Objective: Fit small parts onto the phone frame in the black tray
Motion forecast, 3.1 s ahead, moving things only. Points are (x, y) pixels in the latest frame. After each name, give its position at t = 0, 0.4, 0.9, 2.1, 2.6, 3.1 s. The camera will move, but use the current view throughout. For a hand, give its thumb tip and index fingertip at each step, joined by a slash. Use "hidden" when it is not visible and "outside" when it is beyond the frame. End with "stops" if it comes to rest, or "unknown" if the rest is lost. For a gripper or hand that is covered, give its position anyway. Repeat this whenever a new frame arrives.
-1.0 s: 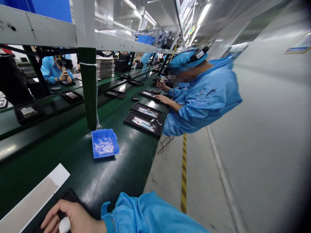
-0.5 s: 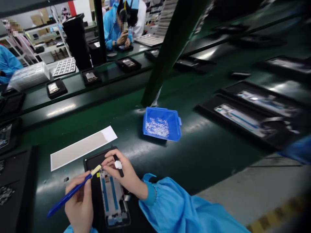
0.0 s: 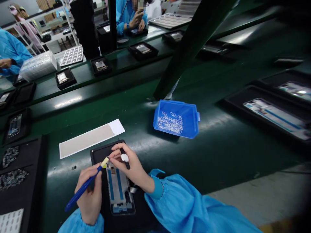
blue pen-like tool with yellow tip: (87, 184) (84, 173) (85, 168) (99, 167) (104, 165) (109, 165)
black tweezers with white band: (125, 158) (127, 160) (184, 117) (124, 159) stops
left hand: (99, 172)/(97, 171) (95, 168)/(91, 168) (93, 165)/(90, 164) (106, 165)/(106, 161) (112, 162)/(111, 159) (114, 163)/(115, 158)
right hand: (110, 159)/(113, 151) (113, 162)/(116, 153) (184, 116)/(179, 110) (122, 156)/(115, 154) stops

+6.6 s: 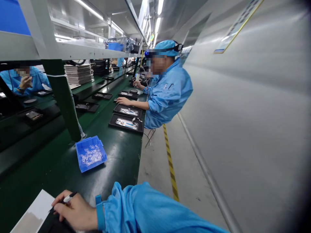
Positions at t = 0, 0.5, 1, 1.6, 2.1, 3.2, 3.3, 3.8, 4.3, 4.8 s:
blue pen-like tool with yellow tip: hidden hidden outside outside (53, 232) outside outside outside outside outside
black tweezers with white band: (66, 199) (63, 202) (69, 189) (50, 196) (52, 198) outside stops
right hand: (53, 209)/(49, 207) (47, 216)/(48, 216) (53, 197)/(58, 200) (38, 207)/(46, 204) (40, 211)/(46, 208) outside outside outside stops

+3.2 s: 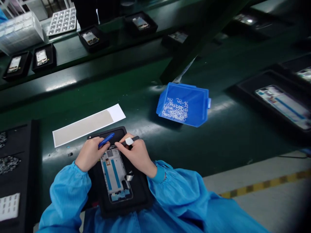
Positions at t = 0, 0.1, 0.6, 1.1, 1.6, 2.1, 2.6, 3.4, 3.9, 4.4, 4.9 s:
blue pen-like tool with yellow tip: (106, 140) (106, 141) (107, 141) (108, 142) (110, 142) (111, 142) (110, 143) (98, 206) (68, 183) (33, 101) (39, 177)
black tweezers with white band: (128, 141) (129, 141) (130, 141) (130, 142) (130, 141) (130, 144) (128, 145) (145, 139) (164, 132) (132, 138) (92, 122)
black tray: (118, 173) (118, 173) (118, 173) (118, 173) (118, 173) (118, 173) (118, 173) (123, 179) (105, 163) (50, 91) (64, 180)
phone frame with blue strips: (116, 174) (116, 174) (116, 174) (116, 174) (116, 174) (116, 174) (116, 174) (117, 178) (101, 164) (51, 88) (69, 166)
left hand: (107, 144)/(108, 146) (107, 144)/(108, 146) (108, 144)/(108, 146) (108, 145)/(108, 146) (108, 145)/(108, 146) (109, 145)/(108, 147) (109, 145)/(108, 147) (103, 196)/(91, 177) (70, 170)/(70, 162) (41, 98)/(45, 102) (51, 176)/(60, 164)
right hand: (117, 141)/(121, 146) (117, 141)/(120, 145) (118, 141)/(121, 147) (118, 141)/(121, 147) (118, 141)/(122, 147) (118, 143)/(122, 148) (117, 143)/(121, 149) (134, 133)/(128, 133) (151, 124)/(141, 122) (124, 136)/(116, 136) (89, 120)/(74, 119)

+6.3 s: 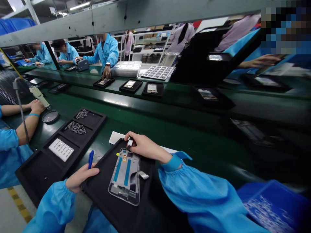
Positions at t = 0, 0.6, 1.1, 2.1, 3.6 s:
blue pen-like tool with yellow tip: (91, 161) (89, 159) (99, 175) (118, 183) (128, 198)
black tweezers with white band: (130, 142) (133, 145) (135, 148) (151, 149) (145, 150)
black tray: (121, 183) (120, 188) (127, 189) (144, 201) (144, 201)
phone frame with blue strips: (125, 175) (121, 175) (129, 181) (135, 194) (132, 185)
left hand: (100, 169)/(105, 167) (97, 169)/(101, 170) (111, 184)/(114, 175) (132, 184)/(136, 177) (124, 189)/(125, 165)
right hand: (132, 148)/(125, 141) (133, 153)/(128, 146) (138, 155)/(130, 145) (143, 158)/(145, 148) (141, 152)/(144, 148)

